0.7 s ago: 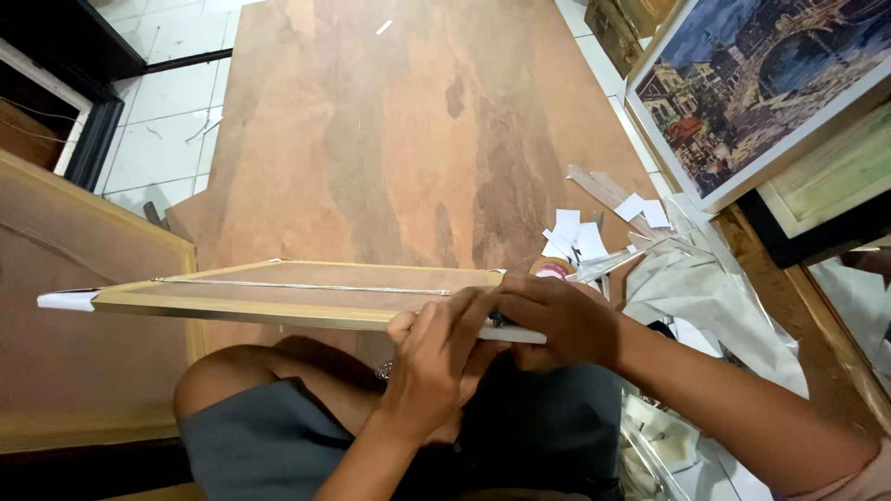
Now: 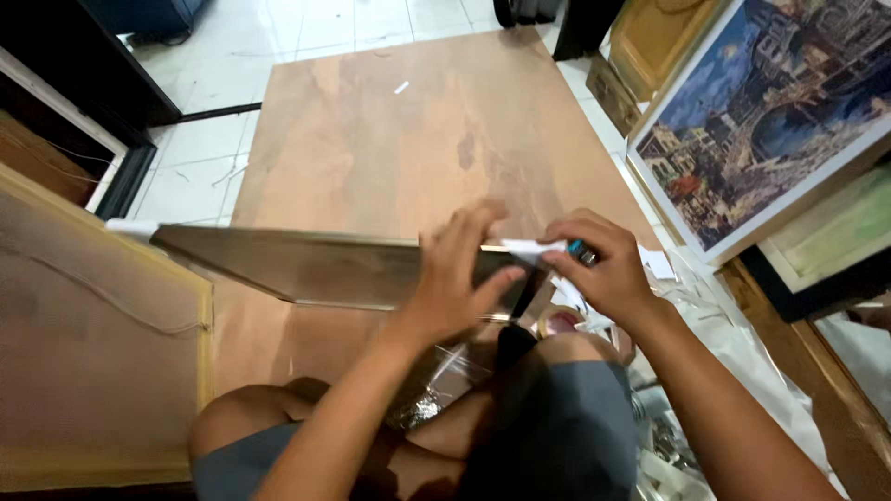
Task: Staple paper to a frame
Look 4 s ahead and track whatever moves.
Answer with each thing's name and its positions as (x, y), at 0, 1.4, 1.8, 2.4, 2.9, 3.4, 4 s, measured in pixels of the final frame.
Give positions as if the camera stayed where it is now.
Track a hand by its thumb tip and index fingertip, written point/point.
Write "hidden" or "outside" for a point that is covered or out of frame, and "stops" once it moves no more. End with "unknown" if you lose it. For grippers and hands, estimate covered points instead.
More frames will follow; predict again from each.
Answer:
framed autumn bridge painting: (348, 270) (389, 193) (358, 221) (415, 266) (504, 236) (577, 185) (607, 137)
left hand: (519, 271)/(500, 214) (262, 109)/(268, 106) (258, 129)/(254, 113) (275, 312)/(281, 305) (375, 218)/(391, 215) (472, 127)/(483, 139) (517, 51)/(534, 70)
right hand: (539, 259)/(545, 236) (462, 330)/(431, 348) (473, 317)/(450, 322) (551, 299)/(535, 299) (631, 285)/(608, 282) (669, 263)/(641, 268) (675, 225)/(652, 228)

